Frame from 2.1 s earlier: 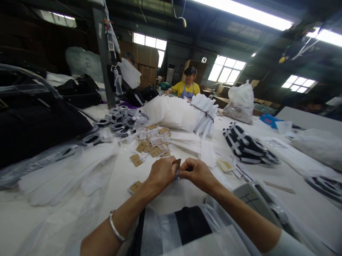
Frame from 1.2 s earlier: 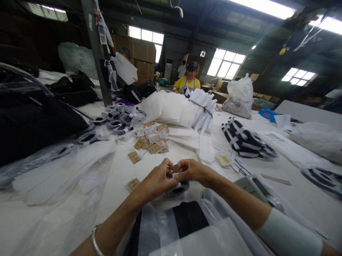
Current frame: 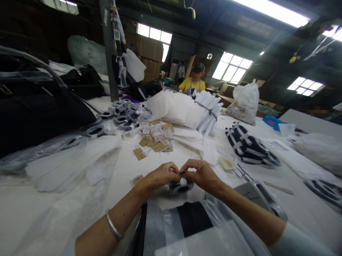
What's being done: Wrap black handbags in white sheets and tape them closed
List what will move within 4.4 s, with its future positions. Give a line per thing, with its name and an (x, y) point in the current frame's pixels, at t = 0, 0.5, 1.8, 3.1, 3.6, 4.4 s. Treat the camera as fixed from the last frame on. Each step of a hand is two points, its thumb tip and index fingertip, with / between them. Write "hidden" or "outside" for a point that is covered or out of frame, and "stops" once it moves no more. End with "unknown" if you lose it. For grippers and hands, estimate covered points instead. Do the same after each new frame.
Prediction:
coiled shoulder strap in plastic: (181, 186) (176, 186) (177, 172) (179, 170) (189, 173) (185, 170)
piece of clear tape: hidden hidden hidden (301, 248) (187, 183) (183, 173)
left hand: (180, 180)/(178, 174) (177, 177)/(177, 173) (176, 161)/(170, 161) (180, 169)/(174, 163) (182, 174)/(177, 165) (183, 172)/(178, 164)
right hand: (181, 174)/(180, 175) (186, 185)/(176, 176) outside/(303, 244) outside (193, 191)/(191, 196) (182, 174)/(187, 186)

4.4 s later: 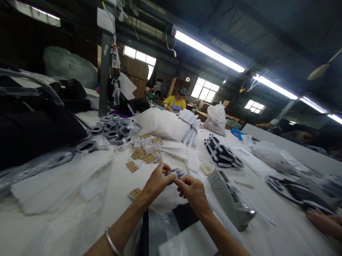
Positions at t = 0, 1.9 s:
coiled shoulder strap in plastic: (176, 174) (166, 182)
left hand: (176, 175)/(170, 170) (163, 177)/(157, 171)
right hand: (175, 177)/(179, 187) outside

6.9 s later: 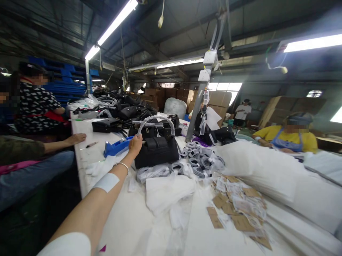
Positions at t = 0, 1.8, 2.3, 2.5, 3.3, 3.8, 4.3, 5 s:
black handbag with gold clasp: (157, 151) outside outside outside outside outside outside outside

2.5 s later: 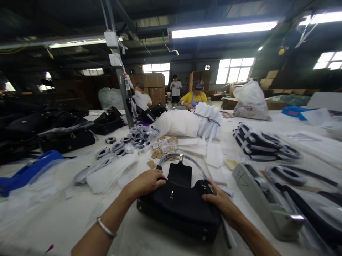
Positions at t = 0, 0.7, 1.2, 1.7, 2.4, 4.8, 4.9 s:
black handbag with gold clasp: (179, 203) (175, 197) (176, 198) (173, 196) (173, 201) (176, 173) (176, 173)
left hand: (166, 181)/(168, 180) (161, 222)/(164, 187) (164, 216)/(166, 202) (149, 206)/(163, 197) (164, 238)/(165, 211) outside/(195, 245) outside/(195, 247)
right hand: (204, 194)/(203, 177) (186, 225)/(175, 193) (177, 221)/(176, 212) (180, 211)/(171, 201) (166, 215)/(168, 195) (167, 131)/(164, 130) (167, 132)/(164, 131)

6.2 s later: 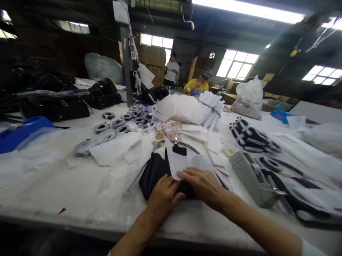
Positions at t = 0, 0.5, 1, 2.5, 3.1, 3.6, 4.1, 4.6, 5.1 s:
black handbag with gold clasp: (171, 181) (174, 181) (175, 184) (177, 177) (177, 178) stops
white wrapping sheet: (187, 164) (181, 168) (179, 167) (183, 168) (181, 170) stops
left hand: (183, 193)/(182, 182) (178, 195)/(182, 189) (174, 197)/(178, 192) (182, 195)/(182, 180) (180, 197)/(182, 187) (181, 186)/(181, 188) (181, 184)/(183, 180) (180, 183)/(181, 178) (178, 184)/(177, 184)
right hand: (190, 179)/(179, 176) (187, 188)/(178, 182) (181, 202)/(175, 177) (188, 190)/(187, 192) (181, 181)/(178, 176) (183, 181)/(181, 179) (181, 181)/(181, 182) (186, 183)/(184, 187) (185, 180)/(184, 182)

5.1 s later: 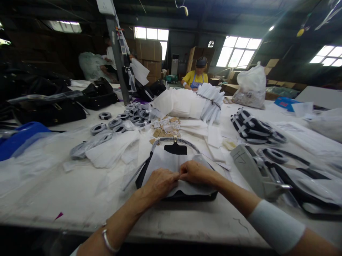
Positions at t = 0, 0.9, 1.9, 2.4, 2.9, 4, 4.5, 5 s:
white wrapping sheet: (176, 167) (178, 172) (176, 177) (178, 178) (177, 179) (178, 179) (177, 183) (177, 183)
left hand: (176, 182)/(175, 182) (177, 182)/(174, 168) (175, 164)/(172, 161) (173, 160)/(169, 161) (172, 157)/(168, 161) (170, 160)/(167, 158) (161, 163)/(163, 153) (160, 159)/(165, 153)
right hand: (184, 178)/(183, 180) (173, 181)/(171, 165) (176, 162)/(179, 163) (178, 160)/(181, 162) (177, 156)/(182, 163) (179, 158)/(176, 153) (177, 168)/(171, 163) (181, 176)/(172, 173)

